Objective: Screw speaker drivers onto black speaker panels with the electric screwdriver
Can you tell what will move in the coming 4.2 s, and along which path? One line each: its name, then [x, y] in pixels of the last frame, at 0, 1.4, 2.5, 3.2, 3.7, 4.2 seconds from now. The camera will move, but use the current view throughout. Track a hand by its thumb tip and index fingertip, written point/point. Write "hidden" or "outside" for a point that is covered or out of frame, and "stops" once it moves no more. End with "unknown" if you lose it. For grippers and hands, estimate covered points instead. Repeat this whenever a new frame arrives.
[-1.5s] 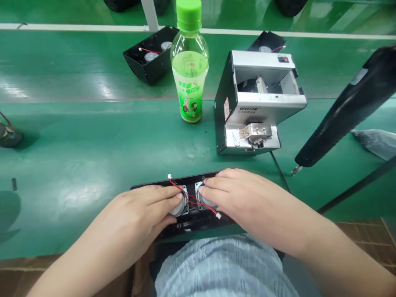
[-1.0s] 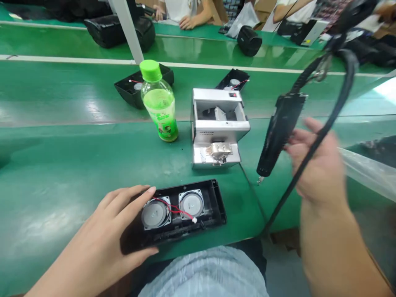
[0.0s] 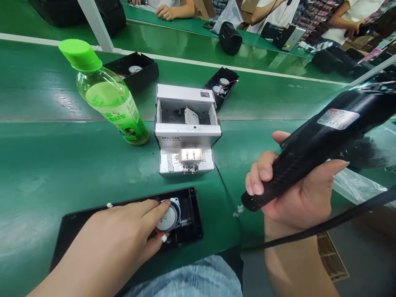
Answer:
black speaker panel with two drivers: [130, 231] [142, 231] [139, 234] [138, 235] [138, 234] [141, 230]
left hand: [153, 222]/[168, 204] [160, 229]/[172, 204] [158, 233]/[170, 213] [162, 235]/[170, 222] [164, 235]/[170, 222] [162, 237]/[168, 219]

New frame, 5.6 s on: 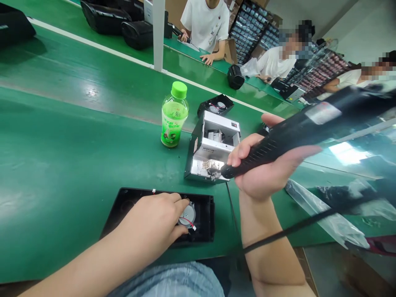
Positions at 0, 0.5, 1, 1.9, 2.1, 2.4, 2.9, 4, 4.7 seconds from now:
black electric screwdriver: [291, 136] [291, 224] [262, 229] [255, 278] [254, 261] [393, 240] [294, 139] hidden hidden
black speaker panel with two drivers: [161, 217] [162, 215] [164, 213] [159, 222] [159, 214] [164, 221] [171, 224] stops
left hand: [179, 225]/[186, 208] [180, 222]/[186, 208] [183, 222]/[184, 216] [175, 223]/[188, 209] [168, 219]/[187, 206] [178, 224]/[194, 209] [183, 250]/[190, 240] [183, 251]/[188, 247] [183, 251]/[188, 244]
right hand: [329, 146]/[258, 119] [367, 236]/[299, 187] [297, 257]/[257, 202] [240, 265]/[221, 261] [235, 257]/[209, 250] outside/[329, 185] [344, 153]/[265, 120] unknown

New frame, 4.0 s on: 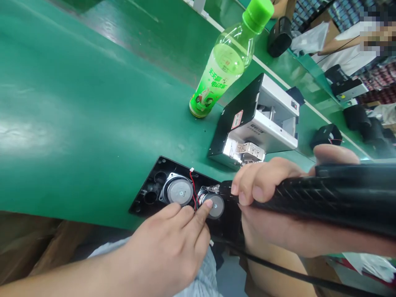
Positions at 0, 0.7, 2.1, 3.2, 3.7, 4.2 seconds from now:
black speaker panel with two drivers: [189, 200] [189, 198] [191, 197] [203, 194] stops
left hand: [201, 233]/[202, 228] [200, 233]/[203, 225] [200, 226]/[204, 222] [198, 220]/[195, 212] [199, 220]/[193, 214] [199, 223]/[192, 214]

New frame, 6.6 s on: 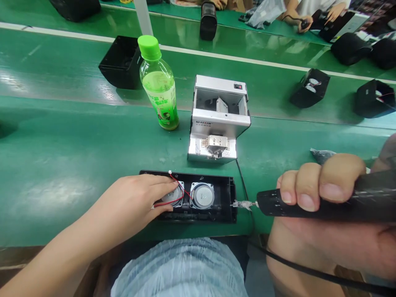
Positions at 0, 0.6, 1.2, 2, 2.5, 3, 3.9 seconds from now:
black electric screwdriver: hidden [362, 166] hidden [261, 111] [226, 134] [216, 135] [191, 163]
left hand: [171, 197]/[177, 187] [172, 197]/[179, 189] [167, 203]/[182, 191] [167, 197]/[181, 191] [167, 196]/[180, 193] [166, 197]/[180, 193] [155, 200]/[173, 199]

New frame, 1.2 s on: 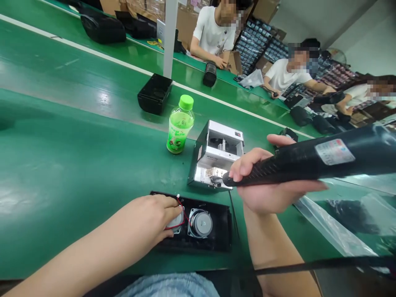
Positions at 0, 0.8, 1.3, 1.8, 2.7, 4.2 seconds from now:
black electric screwdriver: [303, 160] [271, 174] [252, 182] [245, 181] [211, 192] [282, 284]
left hand: [165, 228]/[181, 216] [169, 221]/[183, 215] [169, 220]/[181, 217] [167, 221]/[181, 218] [156, 223]/[173, 224] [167, 228]/[179, 222]

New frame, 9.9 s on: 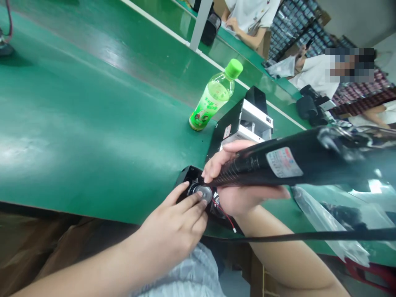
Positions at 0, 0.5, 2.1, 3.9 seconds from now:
black electric screwdriver: [269, 163] [368, 149] [242, 221] [227, 246]
left hand: [203, 224]/[208, 215] [185, 204]/[186, 165] [196, 217]/[194, 164] [195, 220]/[196, 164]
right hand: [297, 201]/[225, 151] outside/[291, 128] [241, 197]/[220, 230] [216, 223]/[206, 245]

